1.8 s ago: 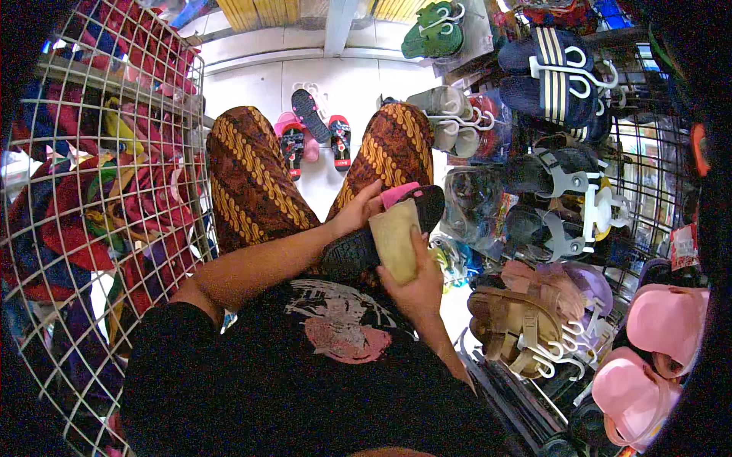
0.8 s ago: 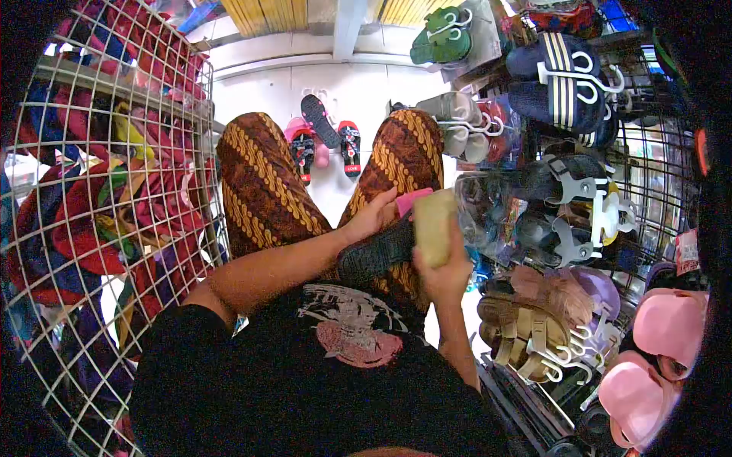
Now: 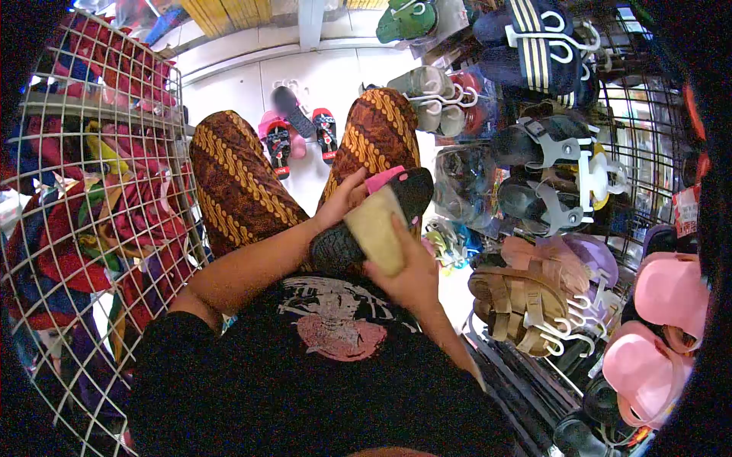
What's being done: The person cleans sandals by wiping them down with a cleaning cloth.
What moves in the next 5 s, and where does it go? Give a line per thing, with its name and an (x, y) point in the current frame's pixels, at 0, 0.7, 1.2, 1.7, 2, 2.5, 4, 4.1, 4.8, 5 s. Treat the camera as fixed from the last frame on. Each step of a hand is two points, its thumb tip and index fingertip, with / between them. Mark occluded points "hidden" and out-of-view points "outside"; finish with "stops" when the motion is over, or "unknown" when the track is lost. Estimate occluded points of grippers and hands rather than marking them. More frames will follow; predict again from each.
pink slide sandal with black sole: (403, 197) (379, 178) (384, 184) (388, 186) (391, 190) (386, 201) (328, 137) (326, 136) (329, 137) (343, 144)
folded yellowish cleaning cloth: (377, 228) (416, 215) (428, 207) (438, 194) (436, 202) (429, 208) (337, 202) (348, 189) (330, 192) (340, 187)
left hand: (364, 165)/(392, 175) (394, 214)/(401, 166) (386, 219)/(392, 179) (385, 222)/(395, 187) (387, 226)/(396, 192) (391, 242)/(386, 235) (293, 137)/(337, 139) (291, 134)/(335, 134) (282, 135)/(330, 137) (295, 141)/(338, 144)
right hand: (377, 261)/(403, 214) (400, 233)/(437, 203) (416, 220)/(444, 196) (417, 214)/(456, 183) (416, 225)/(450, 195) (420, 222)/(447, 199) (349, 237)/(355, 193) (351, 230)/(360, 187) (342, 227)/(349, 186) (345, 221)/(354, 178)

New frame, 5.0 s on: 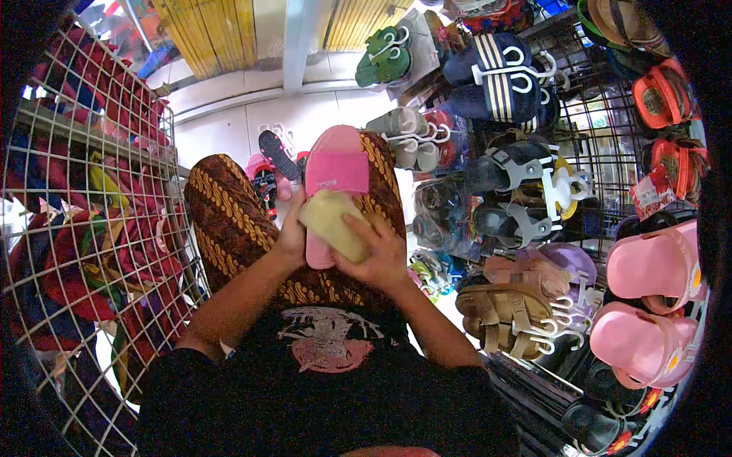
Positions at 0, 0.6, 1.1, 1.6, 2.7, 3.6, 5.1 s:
pink slide sandal with black sole: (334, 185) (328, 187) (333, 186) (324, 180) (361, 200) (351, 207) (349, 196)
folded yellowish cleaning cloth: (334, 224) (330, 232) (332, 229) (337, 220) (364, 230) (348, 254) (357, 227)
left hand: (292, 183)/(329, 185) (290, 180)/(326, 179) (291, 182)/(329, 182) (287, 177)/(326, 176) (333, 190)/(358, 201) (332, 186)/(354, 193) (321, 196)/(345, 202)
right hand: (339, 254)/(346, 215) (342, 262)/(346, 225) (341, 259)/(346, 224) (342, 254)/(351, 214) (372, 265)/(375, 230) (364, 283)/(362, 246) (351, 248)/(373, 214)

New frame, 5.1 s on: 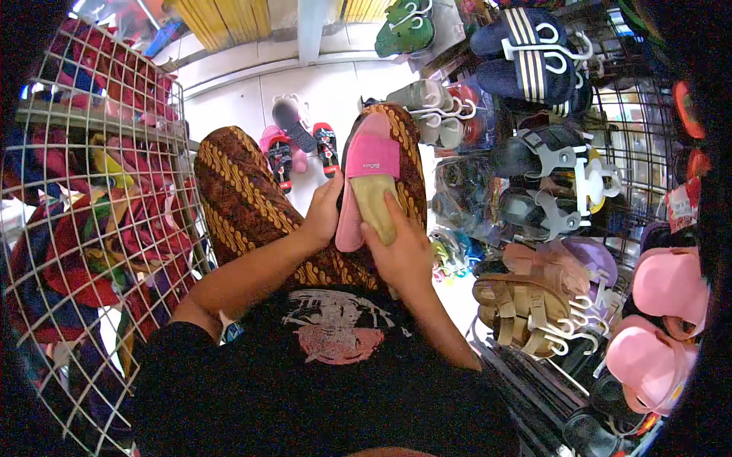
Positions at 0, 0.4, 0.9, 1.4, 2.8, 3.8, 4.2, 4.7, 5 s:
pink slide sandal with black sole: (366, 171) (359, 162) (347, 153) (338, 196) (244, 75) (265, 90) (266, 92) (258, 86) (257, 84)
folded yellowish cleaning cloth: (374, 206) (366, 192) (358, 178) (357, 229) (280, 33) (269, 48) (264, 45) stops
left hand: (336, 171)/(362, 178) (338, 171)/(353, 180) (328, 171)/(342, 177) (314, 167)/(342, 152) (228, 36)/(250, 47) (267, 69)/(271, 69) (272, 72)/(274, 71) (264, 69)/(264, 68) (265, 65)/(265, 63)
right hand: (366, 229)/(392, 192) (356, 214)/(383, 177) (343, 190)/(372, 156) (347, 248)/(370, 198) (273, 19)/(284, 21) (279, 52)/(276, 34) (271, 47)/(273, 30) stops

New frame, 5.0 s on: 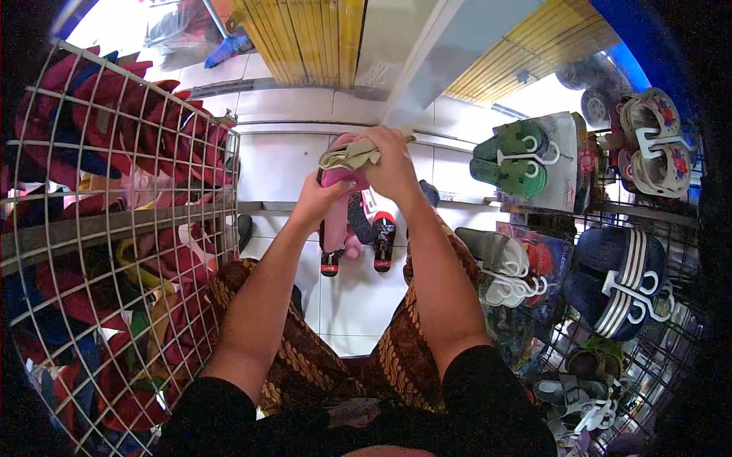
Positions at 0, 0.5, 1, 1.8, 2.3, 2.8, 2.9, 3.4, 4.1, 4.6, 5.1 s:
pink slide sandal with black sole: (336, 203) (343, 190) (339, 181) (296, 164) (300, 164) (294, 157) (302, 159) (297, 158) (308, 158) (317, 168) (330, 199)
folded yellowish cleaning cloth: (352, 154) (366, 135) (393, 130) (361, 161) (343, 169) (344, 168) (343, 168) (346, 186) (351, 189) (398, 154) (454, 244)
left hand: (352, 183)/(350, 173) (341, 169)/(350, 173) (332, 164)/(339, 151) (253, 141)/(281, 126) (259, 138)/(289, 124) (248, 137)/(276, 120) (263, 135)/(296, 122) (254, 140)/(285, 123) (266, 137)/(295, 123) (273, 132)/(311, 125) (313, 178)/(334, 161)
right hand: (365, 156)/(367, 131) (373, 146)/(381, 129) (390, 130)/(400, 118) (355, 150)/(372, 125) (332, 176)/(350, 159) (336, 178)/(352, 162) (334, 180)/(349, 164) (337, 193)/(345, 179) (341, 198)/(353, 194) (391, 144)/(401, 143) (486, 239)/(429, 211)

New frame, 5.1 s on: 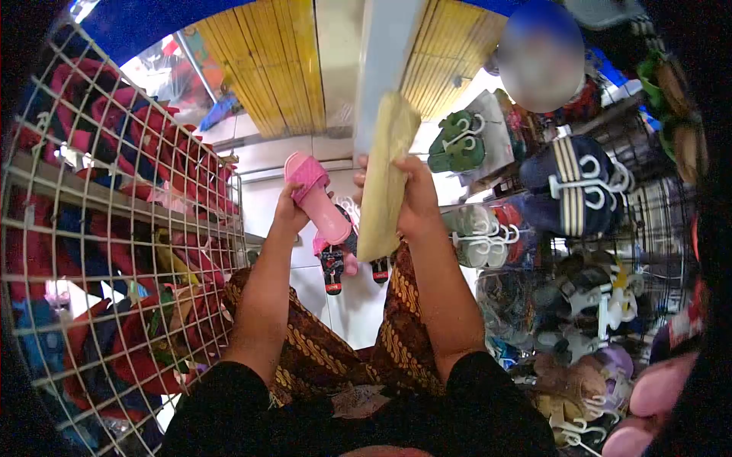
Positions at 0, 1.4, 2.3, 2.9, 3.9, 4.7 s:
pink slide sandal with black sole: (316, 199) (434, 331) (421, 330) (424, 330) (416, 326) (405, 327)
folded yellowish cleaning cloth: (385, 171) (470, 358) (435, 366) (430, 375) (438, 371) (440, 343)
left hand: (300, 183)/(314, 172) (436, 312)/(440, 303) (412, 295)/(427, 294) (414, 294)/(428, 293) (391, 287)/(427, 282) (380, 285)/(414, 282)
right hand: (401, 159)/(364, 157) (460, 373)/(474, 346) (437, 379)/(440, 349) (429, 389)/(442, 360) (429, 382)/(454, 352) (439, 362)/(452, 335)

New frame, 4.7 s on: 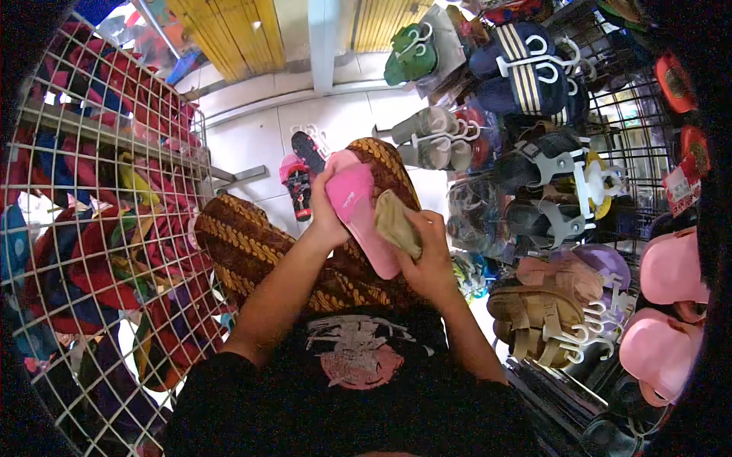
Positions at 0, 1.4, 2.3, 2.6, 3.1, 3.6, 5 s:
pink slide sandal with black sole: (359, 213) (364, 224) (367, 209) (373, 203) (381, 202) (367, 215) (389, 237)
folded yellowish cleaning cloth: (397, 224) (408, 271) (401, 246) (394, 250) (394, 263) (453, 231) (391, 285)
left hand: (327, 165)/(364, 164) (334, 185)/(367, 173) (378, 266)/(376, 192) (389, 259)/(388, 193) (389, 271)/(395, 213) (351, 169)/(376, 173) (388, 215)/(403, 215)
right hand: (400, 248)/(409, 212) (422, 290)/(406, 258) (399, 249)/(399, 222) (389, 260)/(394, 232) (397, 259)/(404, 229) (449, 228)/(461, 206) (407, 288)/(396, 270)

